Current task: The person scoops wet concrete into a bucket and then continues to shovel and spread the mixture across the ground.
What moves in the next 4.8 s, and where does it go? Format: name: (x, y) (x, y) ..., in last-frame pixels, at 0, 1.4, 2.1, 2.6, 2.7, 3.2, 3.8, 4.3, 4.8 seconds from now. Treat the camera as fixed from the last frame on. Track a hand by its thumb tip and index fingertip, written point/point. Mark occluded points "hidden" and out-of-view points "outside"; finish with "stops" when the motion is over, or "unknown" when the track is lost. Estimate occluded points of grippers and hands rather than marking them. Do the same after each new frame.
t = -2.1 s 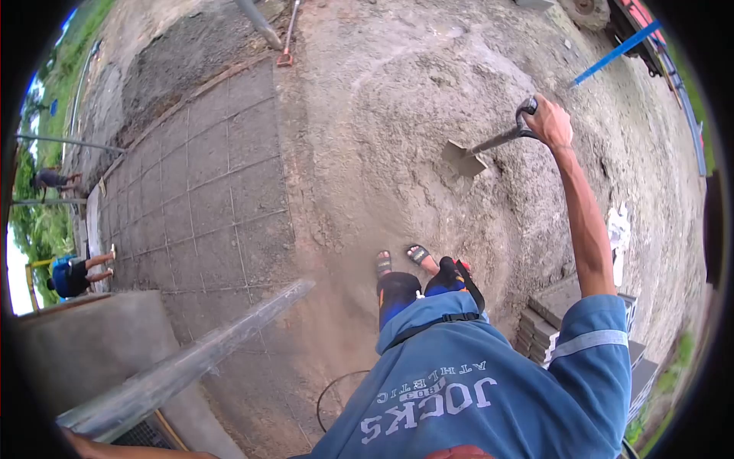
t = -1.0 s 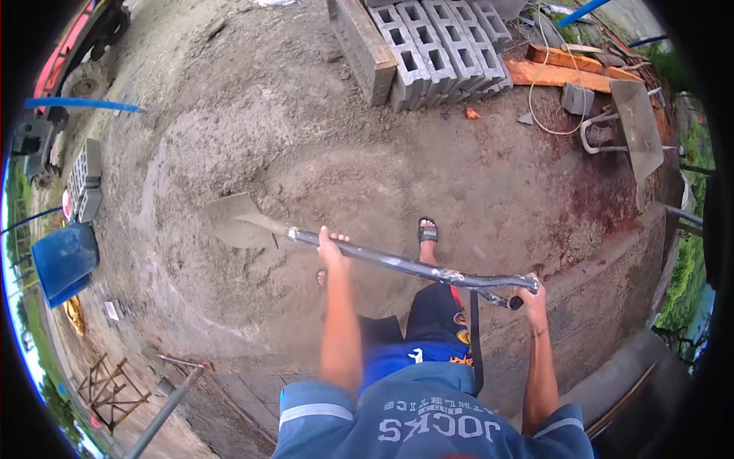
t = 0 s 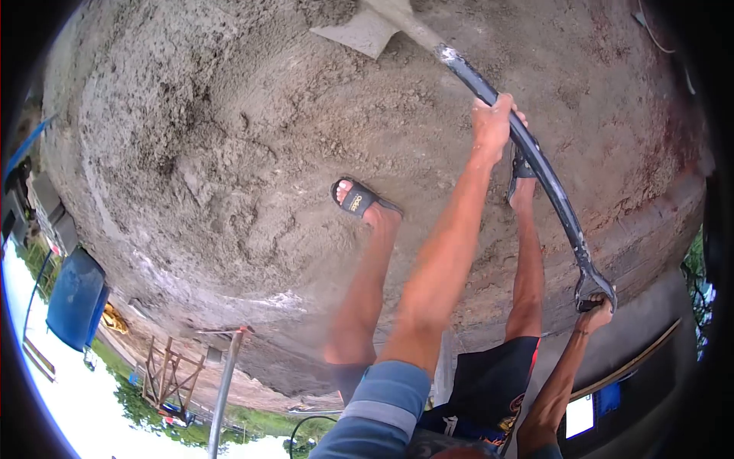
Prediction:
black-handled metal shovel: (487, 95) (312, 138) (571, 188) (265, 278) (254, 335) (570, 208) (198, 308) (348, 296) (380, 230)
left hand: (509, 98)/(508, 101) (248, 98)/(249, 111) (590, 196)/(579, 195) (202, 209)/(212, 226) (185, 261)/(203, 282) (595, 218)/(588, 223) (182, 247)/(191, 253) (305, 307)/(311, 313) (351, 209)/(357, 218)
right hand: (611, 289)/(603, 294) (592, 261)/(601, 266) (618, 369)/(622, 363) (557, 368)/(569, 378) (564, 388)/(570, 406) (657, 368)/(651, 376) outside (576, 379)/(579, 374) (587, 307)/(580, 321)

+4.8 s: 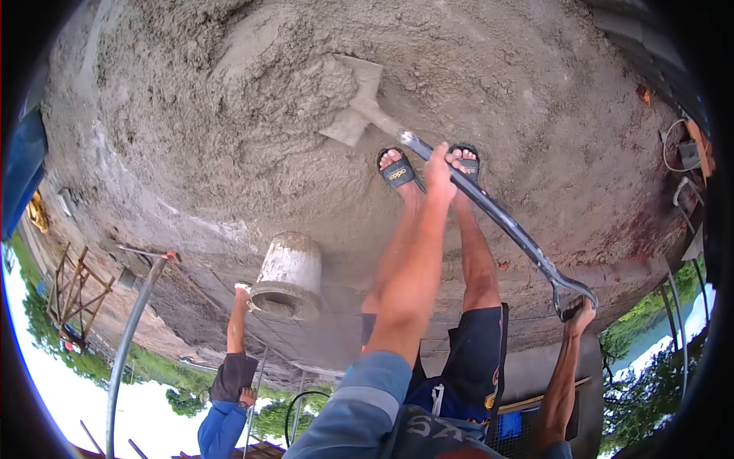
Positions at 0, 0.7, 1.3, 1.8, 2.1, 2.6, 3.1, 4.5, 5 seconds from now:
black-handled metal shovel: (453, 174) (453, 236) (325, 418) (288, 451) (321, 414) (376, 349) (363, 330) (368, 374) (554, 227)
left hand: (443, 142)/(445, 153) (442, 231)/(447, 225) (315, 356)/(322, 362) (290, 376)/(294, 374) (315, 364)/(321, 353) (358, 338)/(362, 334) (351, 333)/(352, 331) (332, 362)/(340, 365) (564, 221)/(565, 226)
right hand: (587, 293)/(581, 303) (637, 307)/(632, 315) outside outside outside (583, 331)/(580, 332) (567, 332)/(558, 329) (573, 370)/(571, 364) (637, 373)/(626, 385)

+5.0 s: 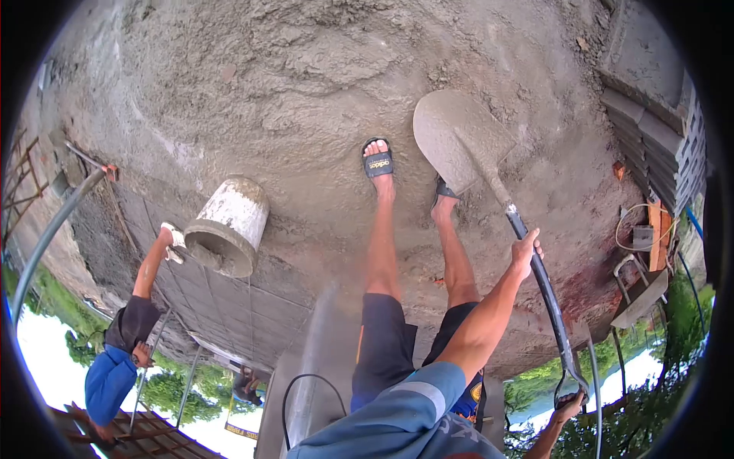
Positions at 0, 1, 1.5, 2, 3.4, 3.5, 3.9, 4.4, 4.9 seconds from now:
black-handled metal shovel: (523, 235) (434, 180) (263, 351) (125, 428) (547, 212) (569, 231) (434, 50) (428, 111) (431, 233)
left hand: (537, 229)/(536, 235) (429, 156)/(430, 165) (239, 293)/(249, 304) (158, 320)/(152, 317) (562, 197)/(558, 204) (585, 213)/(581, 221) (432, 29)/(432, 35) (431, 85)/(429, 89) (415, 209)/(415, 212)
right hand: (586, 388)/(575, 397) (604, 316)/(595, 325) unknown

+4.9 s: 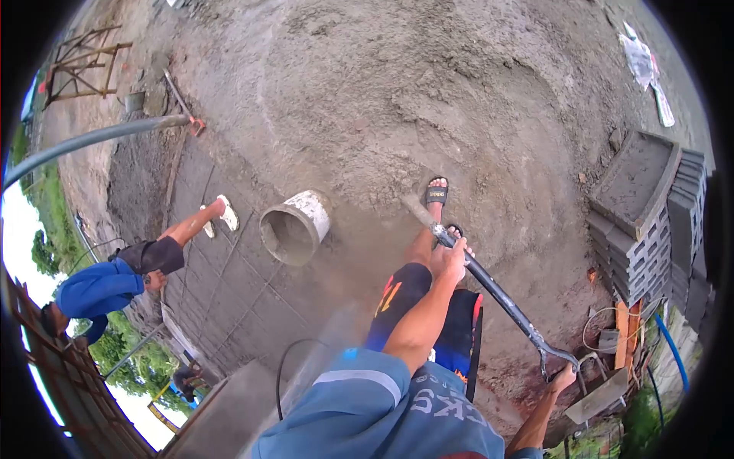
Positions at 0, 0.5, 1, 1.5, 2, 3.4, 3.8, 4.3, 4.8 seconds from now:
black-handled metal shovel: (463, 256) (385, 303) (356, 288) (363, 289) (429, 289) (565, 430) (605, 321) (574, 236) (550, 157)
left hand: (464, 237)/(463, 239) (369, 285)/(372, 290) (343, 280)/(332, 287) (352, 285)/(347, 290) (430, 291)/(433, 290) (456, 284)/(457, 276) (582, 235)/(575, 240) (581, 230)/(577, 229) (544, 135)/(542, 137)
right hand: (570, 360)/(564, 363) (528, 342)/(524, 348) (474, 353)/(477, 356) (487, 360)/(491, 362) (548, 393)/(546, 397) (572, 424)/(582, 428) (612, 402)/(615, 402) (540, 344)/(540, 344) (578, 274)/(580, 275)

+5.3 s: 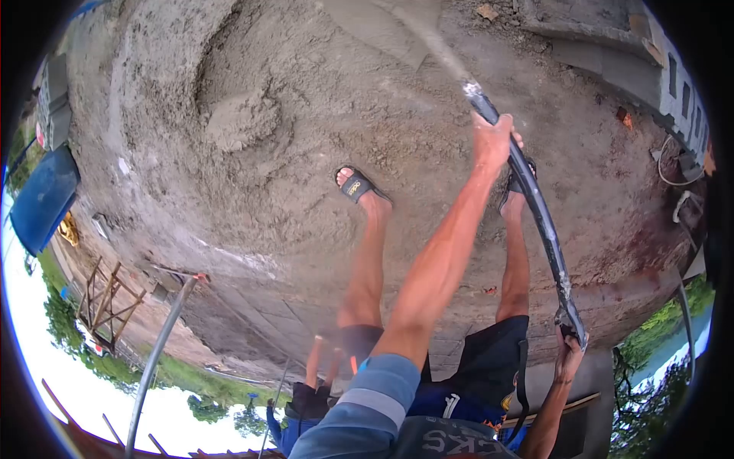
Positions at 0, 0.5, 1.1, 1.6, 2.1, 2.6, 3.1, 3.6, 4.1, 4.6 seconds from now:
black-handled metal shovel: (506, 135) (339, 184) (531, 229) (339, 230) (484, 143) (402, 12) (397, 68) outside (368, 2) outside
left hand: (504, 117)/(491, 115) (284, 139)/(284, 144) (525, 215)/(517, 210) (286, 183)/(287, 191) (473, 91)/(463, 97) outside (350, 32)/(351, 45) outside (275, 24)/(274, 34) outside
right hand: (570, 338)/(577, 332) (524, 303)/(532, 307) (570, 382)/(574, 377) (513, 335)/(519, 339) (600, 316)/(598, 321) (643, 197)/(638, 208) (627, 255)/(624, 266) (622, 173)/(616, 182) (665, 116)/(668, 131) (571, 250)/(575, 248)

